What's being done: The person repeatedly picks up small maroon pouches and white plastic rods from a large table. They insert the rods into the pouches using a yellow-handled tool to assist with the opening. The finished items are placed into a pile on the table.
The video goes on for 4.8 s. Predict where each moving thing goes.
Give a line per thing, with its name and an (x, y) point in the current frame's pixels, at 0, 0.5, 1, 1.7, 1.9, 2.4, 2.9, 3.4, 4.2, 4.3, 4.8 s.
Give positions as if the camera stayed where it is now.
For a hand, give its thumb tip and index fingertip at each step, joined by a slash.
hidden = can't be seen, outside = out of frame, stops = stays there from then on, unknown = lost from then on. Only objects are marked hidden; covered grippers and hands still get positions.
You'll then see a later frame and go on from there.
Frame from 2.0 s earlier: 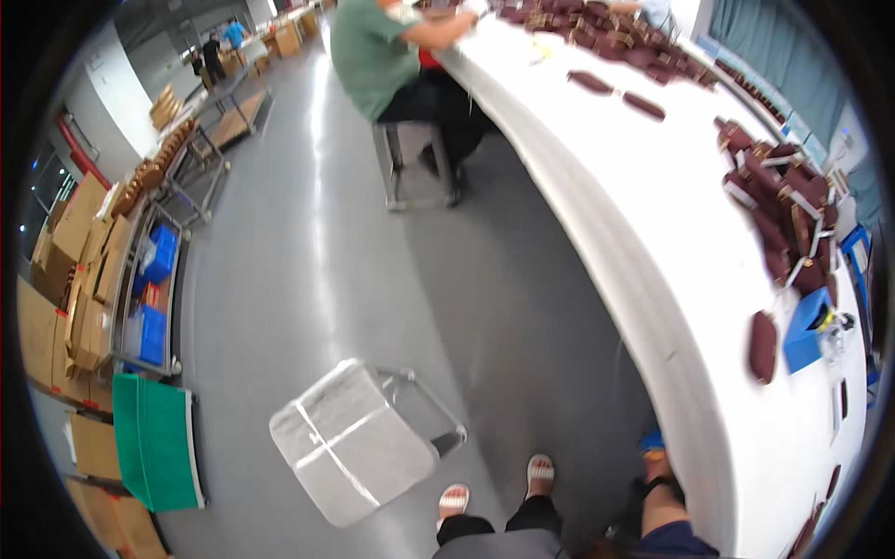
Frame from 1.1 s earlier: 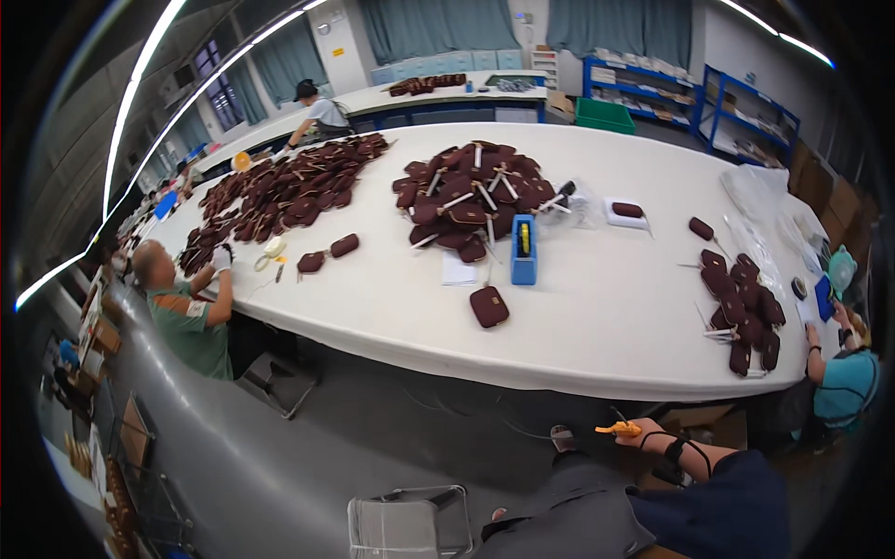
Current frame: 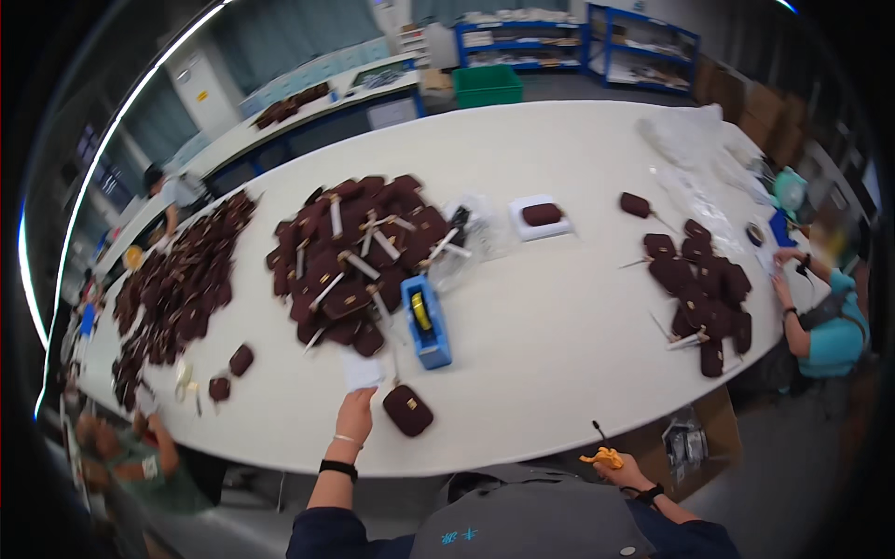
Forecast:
yellow-handled air blow gun: (606, 457) (592, 527) (585, 507) (596, 420) (586, 488) (565, 558) (651, 451) (720, 393) (648, 273) (644, 271) (669, 301)
maroon zip pouch: (407, 409) (407, 409) (414, 423) (464, 487) (495, 536) outside (576, 502) hidden hidden hidden hidden
left hand: (368, 405)/(374, 394) (382, 399)/(386, 395) (386, 417)/(381, 415) (453, 514)/(456, 513) (498, 558)/(497, 558) outside (546, 517)/(539, 516) (673, 324)/(663, 300) (369, 346)/(374, 352) (353, 346)/(357, 353) (313, 306)/(309, 295)
right hand: (594, 467)/(598, 465) (576, 528)/(582, 531) (573, 511)/(584, 513) (595, 434)/(589, 420) (596, 494)/(588, 481) (580, 558)/(570, 547) (648, 465)/(642, 459) (712, 393)/(705, 400) (646, 285)/(654, 285) (642, 281)/(650, 279) (665, 309)/(669, 306)

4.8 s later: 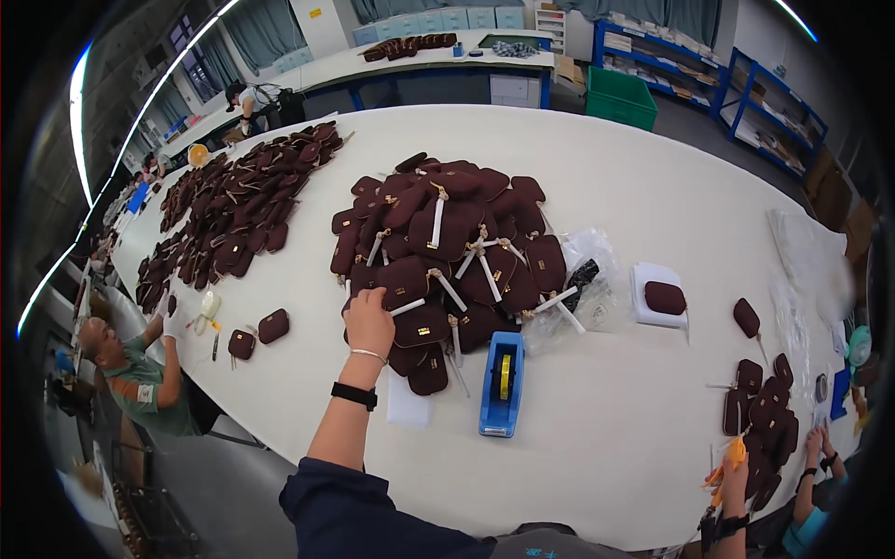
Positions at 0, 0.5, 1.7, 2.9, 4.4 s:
yellow-handled air blow gun: (736, 450) (720, 482) outside (701, 554) outside
maroon zip pouch: (358, 316) (362, 309) outside (666, 515) (706, 505)
left hand: (382, 307)/(382, 293) (372, 304)/(388, 329) outside (636, 504)/(629, 513) (696, 473)/(684, 488)
right hand: (728, 457)/(732, 453) (712, 486)/(713, 485) outside (696, 557)/(694, 552) outside

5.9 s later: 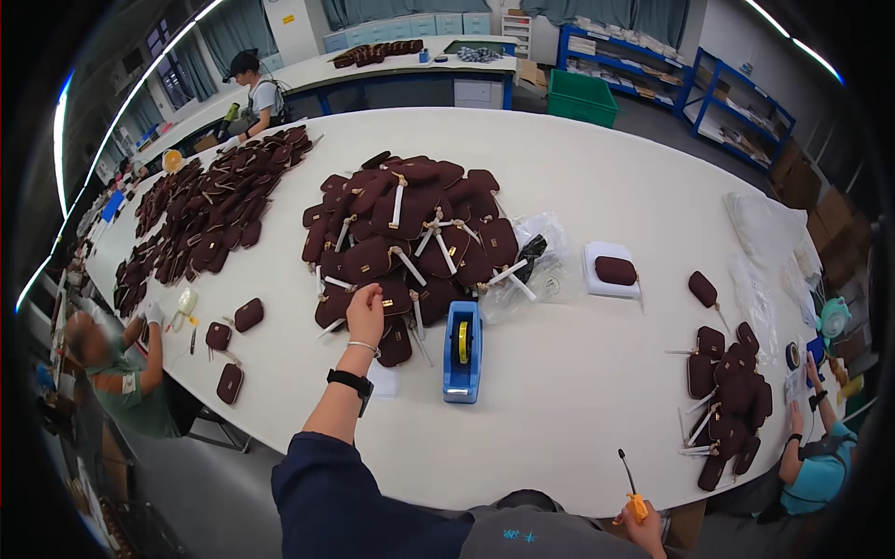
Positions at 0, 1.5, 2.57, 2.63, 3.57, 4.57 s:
yellow-handled air blow gun: (638, 507) (634, 509) outside outside (711, 486) (714, 481)
maroon zip pouch: (390, 296) (395, 294) outside outside (614, 529) hidden
maroon zip pouch: (366, 260) (366, 260) (366, 260) (366, 260) (366, 260) (371, 293)
left hand: (377, 297)/(377, 287) (363, 275)/(376, 272) outside outside (589, 539)/(593, 533) (425, 312)/(413, 298)
right hand: (626, 511)/(628, 508) (622, 512)/(626, 514) outside outside (706, 490)/(700, 487) (712, 478)/(706, 479)

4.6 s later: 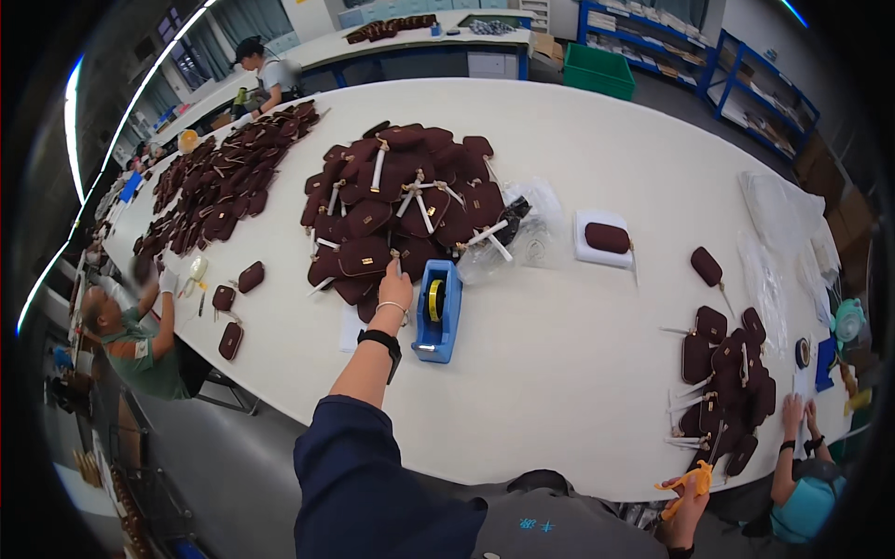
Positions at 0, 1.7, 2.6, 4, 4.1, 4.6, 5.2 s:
yellow-handled air blow gun: (698, 479) (680, 525) outside (717, 524) (718, 514) (710, 467) (692, 493)
maroon zip pouch: (364, 257) (339, 314) outside (737, 400) (733, 392) hidden hidden
left hand: (407, 273)/(397, 260) (317, 325)/(324, 318) outside (713, 419)/(713, 396) (679, 408)/(677, 394) (394, 290)/(394, 287) (328, 260)/(335, 248)
right hand: (696, 476)/(689, 475) (674, 523)/(667, 520) (510, 558)/(517, 542) (714, 521)/(707, 521) (717, 512)/(710, 512) (707, 463)/(699, 466) (686, 490)/(681, 492)

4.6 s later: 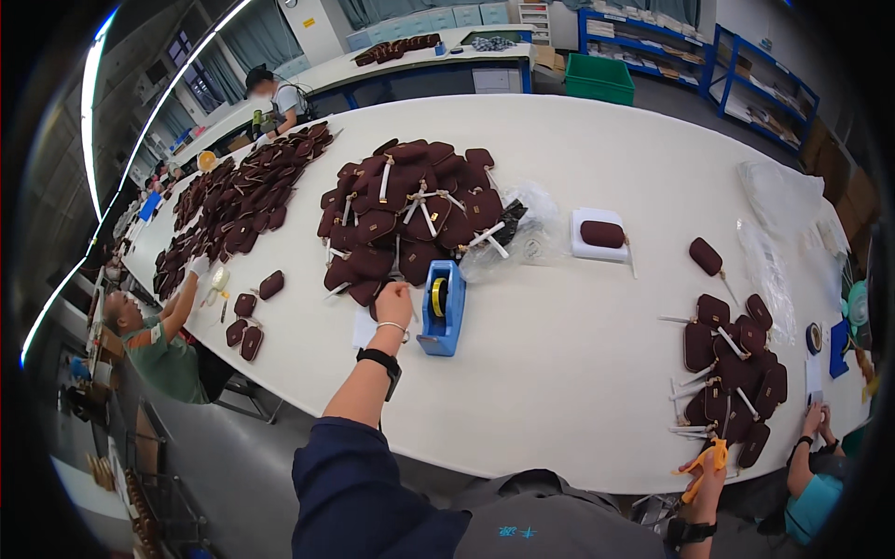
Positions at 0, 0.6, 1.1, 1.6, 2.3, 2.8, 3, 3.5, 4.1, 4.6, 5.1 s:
yellow-handled air blow gun: (717, 454) (699, 481) (683, 461) (666, 459) (649, 479) (644, 485) (640, 481) (630, 476) (554, 510) (504, 516) (654, 444)
maroon zip pouch: (369, 263) (369, 263) (371, 277) hidden hidden (468, 455) (452, 458) (449, 484) (446, 515) (480, 554) (552, 509)
left hand: (402, 289)/(403, 286) (342, 266)/(349, 255) (347, 282)/(345, 290) (353, 411)/(358, 419) (396, 459)/(405, 466) (397, 461)/(407, 472) (386, 466)/(396, 470) (394, 491)/(399, 501) (430, 529)/(426, 533) outside (522, 518)/(516, 515)
right hand: (714, 450)/(707, 454) (693, 477)/(688, 481) (672, 459)/(670, 456) (655, 463)/(652, 463) (640, 486)/(640, 485) (635, 490)/(635, 489) (631, 489)/(631, 487) (623, 487)/(629, 486) (557, 525)/(571, 509) (519, 525)/(529, 508) (651, 460)/(649, 456)

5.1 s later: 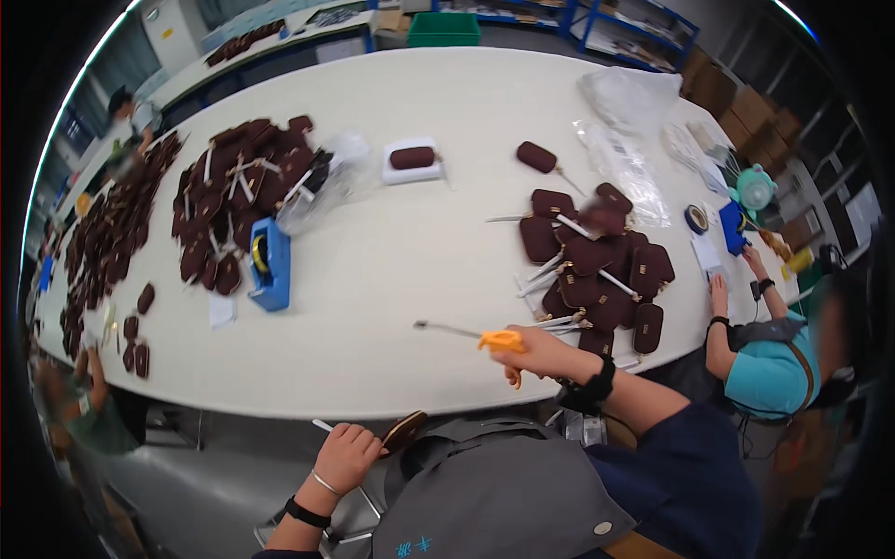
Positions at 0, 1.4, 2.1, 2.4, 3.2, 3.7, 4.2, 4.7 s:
yellow-handled air blow gun: (501, 341) (518, 351) hidden hidden hidden hidden hidden hidden
maroon zip pouch: (194, 260) (194, 260) (194, 260) (196, 262) (204, 265) (212, 270) (213, 267) (202, 273)
left hand: (386, 449)/(378, 447) (243, 389)/(230, 384) (193, 284)/(184, 281) (188, 266)/(188, 259) (196, 286)/(196, 285) (209, 294)/(210, 291) stops
right hand: (501, 358)/(503, 356) (512, 346)/(511, 367) (504, 349)/(501, 376) (490, 339)/(495, 368) (433, 275)/(444, 297) (451, 293)/(461, 316) (463, 306)/(473, 329) (477, 324)/(486, 347)

